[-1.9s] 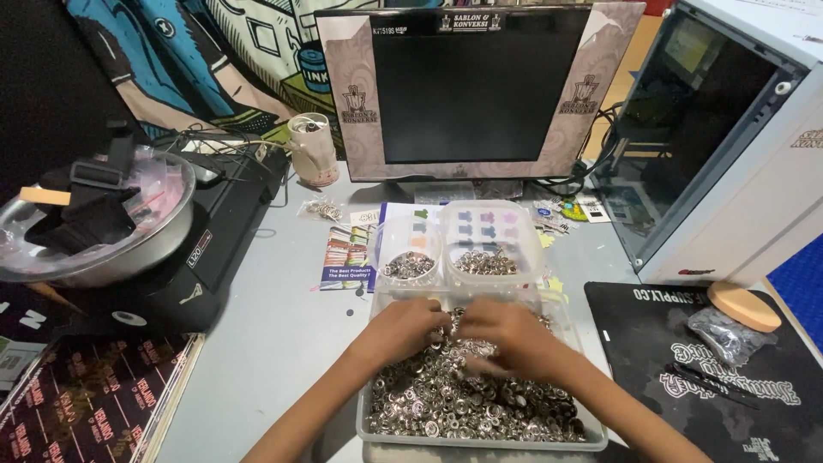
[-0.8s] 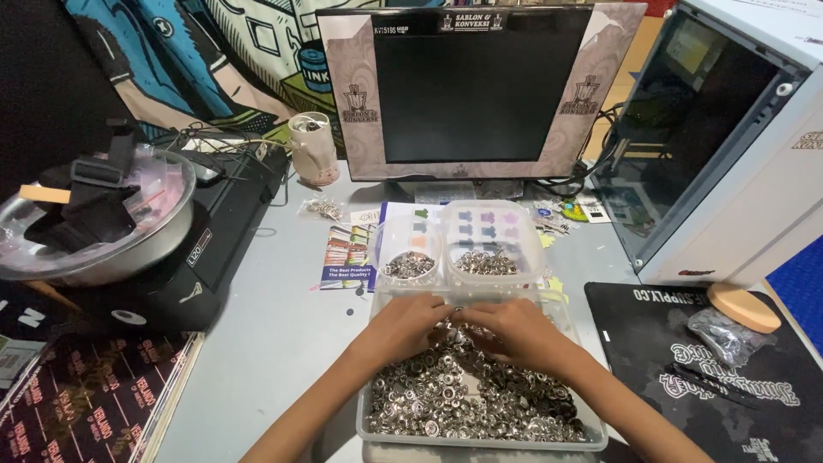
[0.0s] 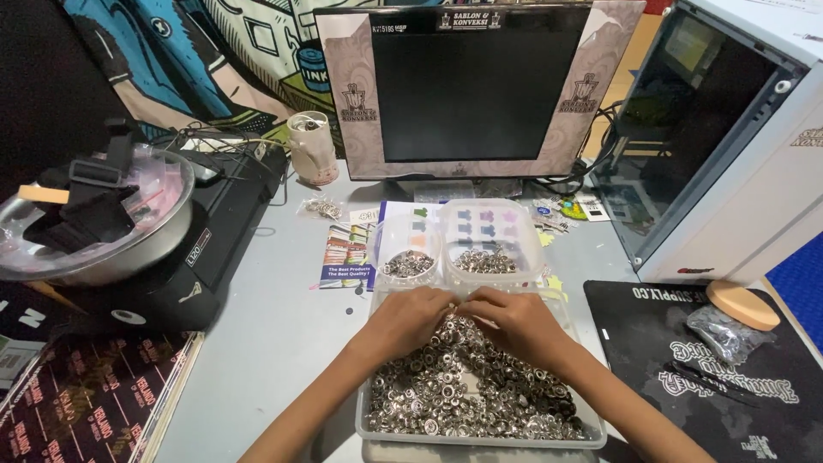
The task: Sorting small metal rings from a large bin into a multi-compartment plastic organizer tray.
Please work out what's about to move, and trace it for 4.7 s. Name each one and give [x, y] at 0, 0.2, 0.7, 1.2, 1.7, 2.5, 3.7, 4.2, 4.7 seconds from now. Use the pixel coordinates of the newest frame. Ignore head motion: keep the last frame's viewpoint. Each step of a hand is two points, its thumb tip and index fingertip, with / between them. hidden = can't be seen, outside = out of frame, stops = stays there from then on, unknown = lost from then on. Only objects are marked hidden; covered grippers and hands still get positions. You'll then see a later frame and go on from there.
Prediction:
left hand: [447, 312]/[450, 306] [447, 319]/[448, 312] [452, 310]/[454, 310] [454, 326]/[450, 318] [438, 343]/[446, 330] [433, 335]/[439, 336] [436, 300]/[451, 279] [438, 294]/[448, 287] [449, 300]/[446, 295]
right hand: [472, 317]/[460, 316] [471, 316]/[464, 315] [470, 313]/[462, 309] [485, 297]/[475, 284] [463, 367]/[453, 354] [523, 360]/[499, 378] [451, 320]/[445, 310] [461, 304]/[455, 299] [460, 301]/[455, 288]

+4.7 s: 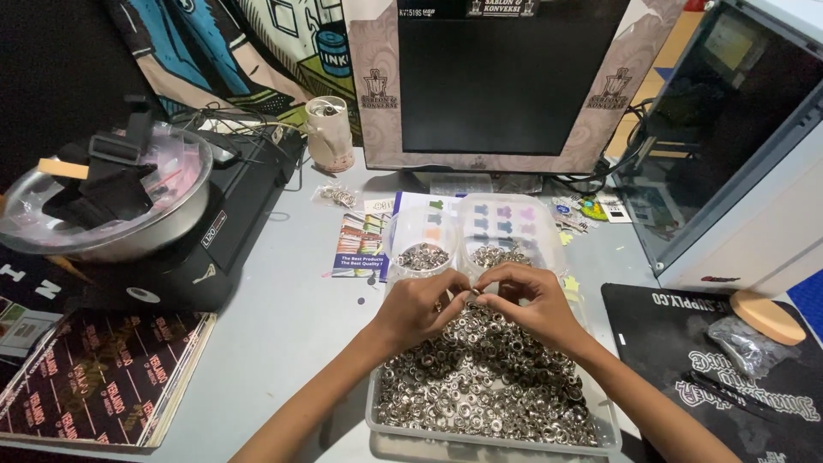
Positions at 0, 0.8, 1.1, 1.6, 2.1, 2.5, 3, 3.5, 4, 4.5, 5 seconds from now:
small silver metal ring: hidden hidden hidden hidden hidden [473, 293] [455, 283] hidden hidden hidden hidden
small silver metal ring: hidden hidden hidden hidden hidden hidden hidden hidden hidden [466, 324] [469, 296]
left hand: [466, 297]/[464, 292] [462, 292]/[455, 294] [461, 293]/[464, 288] [429, 260]/[434, 253] [424, 255]/[430, 239] [474, 300]/[473, 282] [456, 284]/[461, 275] [422, 256]/[423, 233] [452, 281]/[463, 280] [463, 292]/[471, 284] [470, 300]/[471, 288]
right hand: [479, 299]/[474, 286] [481, 290]/[479, 281] [483, 286]/[478, 279] [476, 336]/[467, 327] [468, 330]/[459, 324] [477, 304]/[473, 288] [476, 307]/[465, 297] [474, 347]/[463, 334] [480, 358]/[464, 341] [470, 329]/[459, 323] [474, 298]/[468, 292]

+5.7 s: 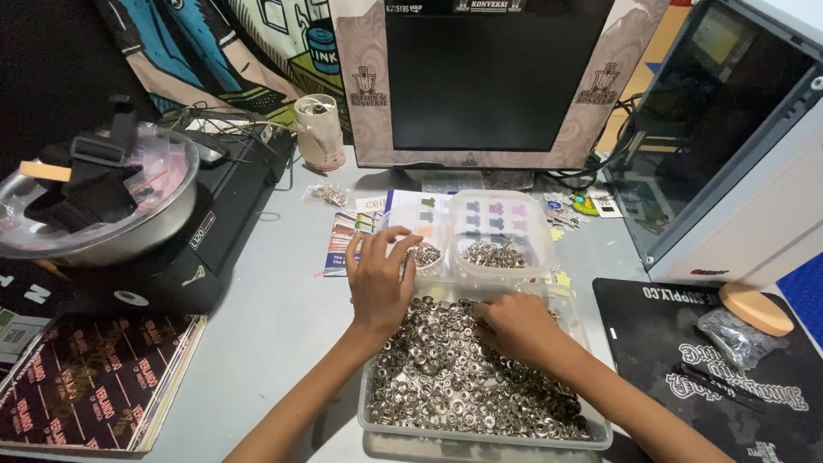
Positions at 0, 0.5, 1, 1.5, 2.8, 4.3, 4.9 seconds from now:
left hand: [408, 255]/[419, 242] [459, 292]/[466, 284] [463, 296]/[465, 287] [413, 252]/[421, 239] [448, 288]/[460, 288] [419, 254]/[427, 233] [456, 338]/[466, 301]
right hand: [484, 336]/[486, 325] [474, 317]/[464, 304] [479, 305]/[473, 294] [470, 316]/[462, 311] [468, 313]/[460, 306] [474, 334]/[451, 320] [491, 351]/[474, 319]

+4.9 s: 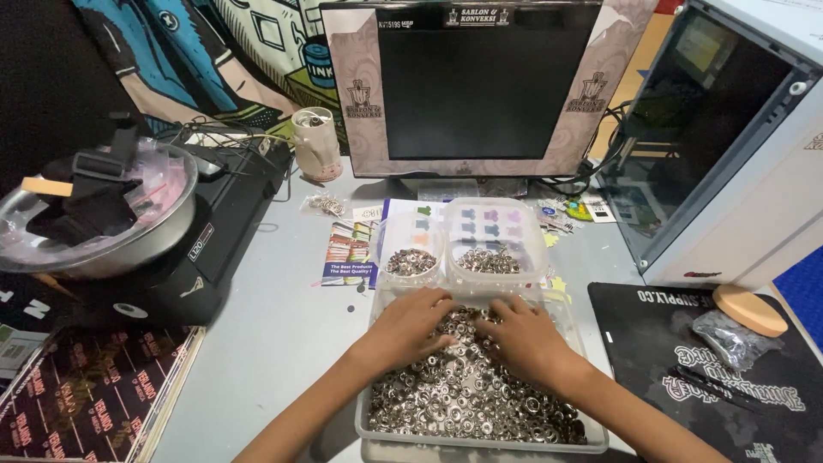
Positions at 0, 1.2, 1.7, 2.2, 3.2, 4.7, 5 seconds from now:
left hand: [453, 343]/[462, 307] [441, 342]/[448, 313] [451, 325]/[457, 311] [446, 330]/[453, 311] [460, 311]/[458, 306] [443, 333]/[454, 317] [451, 324]/[454, 302]
right hand: [488, 356]/[470, 324] [461, 326]/[454, 314] [478, 315]/[474, 306] [468, 340]/[456, 326] [469, 307]/[462, 301] [465, 317]/[456, 306] [472, 311]/[457, 293]

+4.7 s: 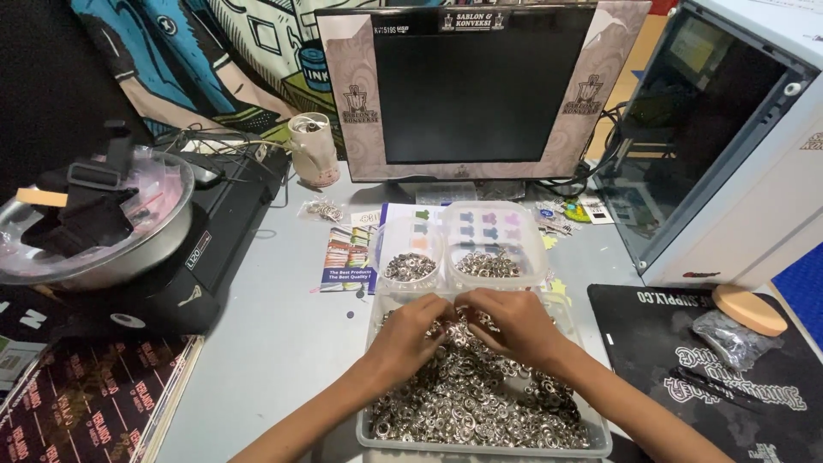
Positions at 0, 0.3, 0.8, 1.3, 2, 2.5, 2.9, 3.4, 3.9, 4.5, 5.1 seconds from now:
left hand: [443, 337]/[454, 321] [451, 327]/[454, 305] [454, 309]/[451, 293] [392, 260]/[403, 243] [436, 339]/[448, 326] [431, 347]/[445, 332] [438, 342]/[444, 330] [442, 331]/[445, 322] [441, 331]/[442, 322] [430, 342]/[437, 331] [433, 342]/[439, 338]
right hand: [465, 321]/[456, 310] [472, 314]/[456, 297] [470, 309]/[453, 297] [470, 318]/[455, 305] [471, 350]/[468, 338] [471, 340]/[465, 327] [469, 340]/[462, 331] [462, 321]/[455, 318] [470, 317]/[460, 315] [478, 297]/[464, 287] [455, 360]/[449, 356]

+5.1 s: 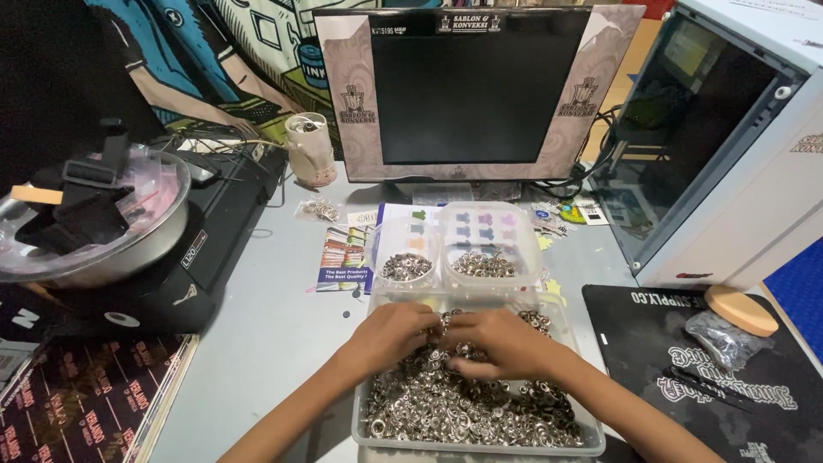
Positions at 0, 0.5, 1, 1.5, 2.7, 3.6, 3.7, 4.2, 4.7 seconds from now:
left hand: [429, 342]/[435, 338] [423, 346]/[437, 340] [440, 347]/[442, 338] [446, 332]/[446, 328] [398, 261]/[404, 244] [439, 332]/[444, 321] [440, 333]/[446, 320] [441, 328]/[444, 318] [442, 308]/[442, 306]
right hand: [451, 360]/[445, 355] [466, 344]/[458, 336] [464, 330]/[452, 325] [459, 332]/[445, 327] [447, 360]/[433, 337] [459, 329]/[451, 326] [455, 331]/[452, 321] [464, 326]/[448, 320] [457, 325]/[453, 317]

